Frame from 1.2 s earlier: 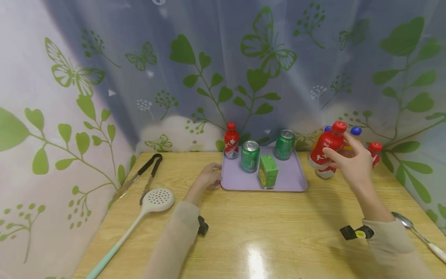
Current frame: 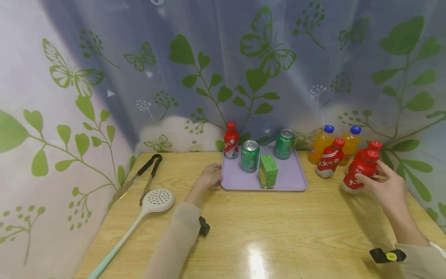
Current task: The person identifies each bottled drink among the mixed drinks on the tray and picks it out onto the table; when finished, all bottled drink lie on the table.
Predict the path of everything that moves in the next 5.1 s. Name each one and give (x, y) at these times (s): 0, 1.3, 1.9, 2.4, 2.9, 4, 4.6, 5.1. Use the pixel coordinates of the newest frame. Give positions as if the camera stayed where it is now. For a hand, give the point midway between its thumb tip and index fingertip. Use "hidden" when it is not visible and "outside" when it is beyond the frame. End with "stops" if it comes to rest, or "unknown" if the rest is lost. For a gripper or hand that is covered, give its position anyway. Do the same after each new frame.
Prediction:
red drink bottle: (231, 141) (231, 141) (231, 141) (231, 141) (231, 141) (229, 142) (227, 128) (232, 121)
right hand: (357, 164) (362, 149) (276, 123) (249, 123) (235, 131) (229, 137) (224, 125) (230, 115)

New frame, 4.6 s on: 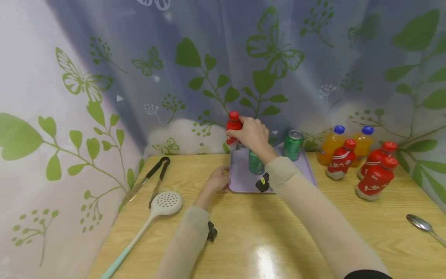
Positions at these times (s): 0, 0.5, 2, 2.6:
red drink bottle: (233, 129) (239, 122) (326, 146) (336, 166)
right hand: (231, 127) (237, 117) (323, 137) (335, 157)

